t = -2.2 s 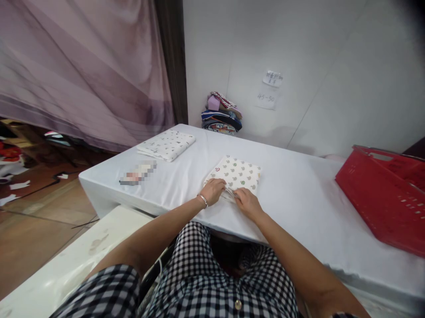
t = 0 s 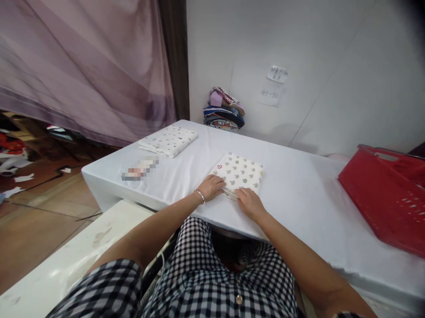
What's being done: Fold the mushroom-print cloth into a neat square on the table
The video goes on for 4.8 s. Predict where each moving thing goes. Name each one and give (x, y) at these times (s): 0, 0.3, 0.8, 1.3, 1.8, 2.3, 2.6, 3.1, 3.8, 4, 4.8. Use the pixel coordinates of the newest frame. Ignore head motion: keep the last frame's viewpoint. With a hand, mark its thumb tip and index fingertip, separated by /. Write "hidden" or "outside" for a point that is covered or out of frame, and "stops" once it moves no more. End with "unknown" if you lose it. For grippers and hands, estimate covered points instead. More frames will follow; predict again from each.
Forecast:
mushroom-print cloth: (236, 174) (237, 176) (238, 175) (236, 176) (236, 176) (243, 179) (250, 183) (251, 183) (249, 181) stops
left hand: (224, 190)/(226, 186) (222, 188)/(227, 185) (220, 187)/(225, 187) (215, 179)/(213, 174) (209, 177)/(210, 173) (226, 195)/(223, 195) (245, 216)/(245, 218) (217, 176)/(215, 166) (216, 170)/(218, 168) stops
right hand: (239, 198)/(235, 193) (240, 198)/(234, 192) (244, 203)/(238, 196) (244, 202)/(236, 196) (241, 201)/(231, 195) (270, 202)/(259, 197) (282, 194)/(277, 187) (259, 203)/(256, 196) (259, 203)/(256, 197) (259, 203)/(256, 197) (246, 205)/(241, 197)

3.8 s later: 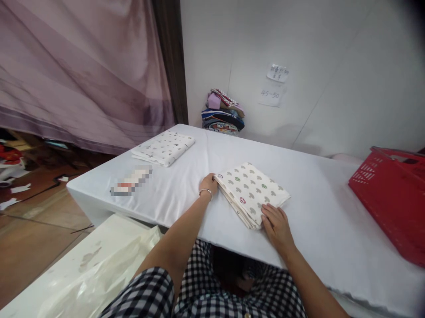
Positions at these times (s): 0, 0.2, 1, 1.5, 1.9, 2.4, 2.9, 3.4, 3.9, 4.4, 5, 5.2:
left hand: (215, 180)/(217, 177) (215, 180)/(217, 177) (215, 181)/(218, 175) (213, 191)/(214, 187) (212, 191)/(213, 186) (238, 210)/(243, 208) (251, 211)/(252, 211) (251, 212)/(254, 212) (248, 212)/(254, 207) (224, 197)/(229, 192) (213, 193)/(215, 183) (211, 191)/(214, 185)
right hand: (264, 219)/(260, 211) (264, 218)/(260, 211) (249, 222)/(243, 212) (266, 218)/(259, 210) (261, 217)/(257, 212) (267, 215)/(260, 208) (268, 215)/(261, 213) (263, 218)/(256, 212) (262, 223)/(254, 215) (257, 227)/(251, 212) (253, 219)/(248, 205) (253, 220)/(248, 206)

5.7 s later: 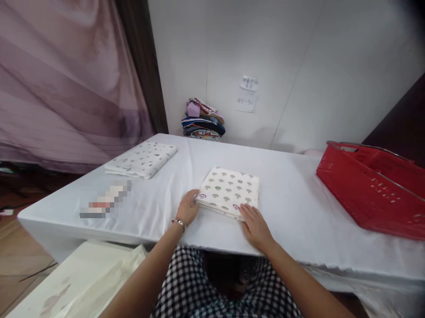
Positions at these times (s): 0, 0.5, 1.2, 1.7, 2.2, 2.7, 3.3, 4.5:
left hand: (197, 201)/(200, 191) (220, 196)/(218, 187) (229, 188)/(224, 180) stops
right hand: (245, 222)/(238, 208) (257, 192)/(254, 190) (253, 186)/(256, 192) (255, 189)/(256, 194) (254, 186)/(257, 192) (257, 185)/(257, 191) (256, 185)/(257, 189) (256, 181)/(257, 185)

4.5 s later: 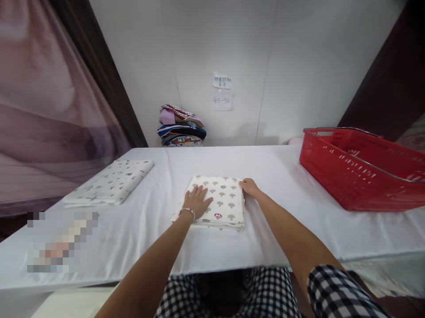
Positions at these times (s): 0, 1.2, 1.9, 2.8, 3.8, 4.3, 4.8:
right hand: (241, 183)/(242, 187) (241, 183)/(244, 192) (239, 199)/(244, 204) (239, 195)/(244, 200) (227, 190)/(231, 181) (213, 190)/(223, 178) (218, 188)/(229, 180)

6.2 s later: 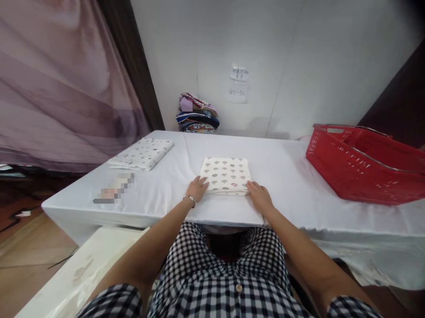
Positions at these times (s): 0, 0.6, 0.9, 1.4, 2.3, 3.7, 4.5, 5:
left hand: (207, 184)/(206, 179) (218, 191)/(218, 188) (217, 190)/(218, 189) (218, 191)/(219, 187) (218, 191)/(218, 189) (222, 189)/(223, 186) stops
right hand: (252, 193)/(246, 185) (242, 186)/(237, 183) stops

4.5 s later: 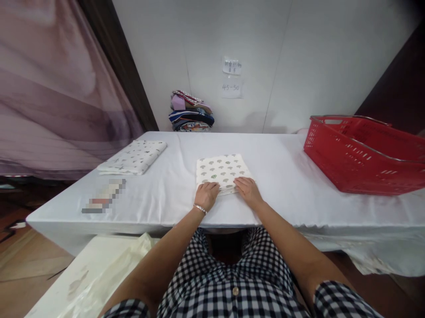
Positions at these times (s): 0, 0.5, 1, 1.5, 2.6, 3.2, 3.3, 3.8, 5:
left hand: (219, 190)/(221, 187) (219, 191)/(221, 188) (221, 188)/(224, 182) (219, 188)/(224, 183) (225, 190)/(226, 183) (229, 181)/(228, 180) (229, 182)/(228, 181) (229, 183)/(228, 182) (235, 184)/(238, 182)
right hand: (236, 186)/(232, 182) (236, 187)/(232, 184) (238, 186)/(234, 181) (245, 181)/(239, 179) (253, 185)/(252, 180) (243, 186)/(238, 184) (242, 186)/(237, 185) (243, 185)/(239, 185) (244, 189)/(241, 187)

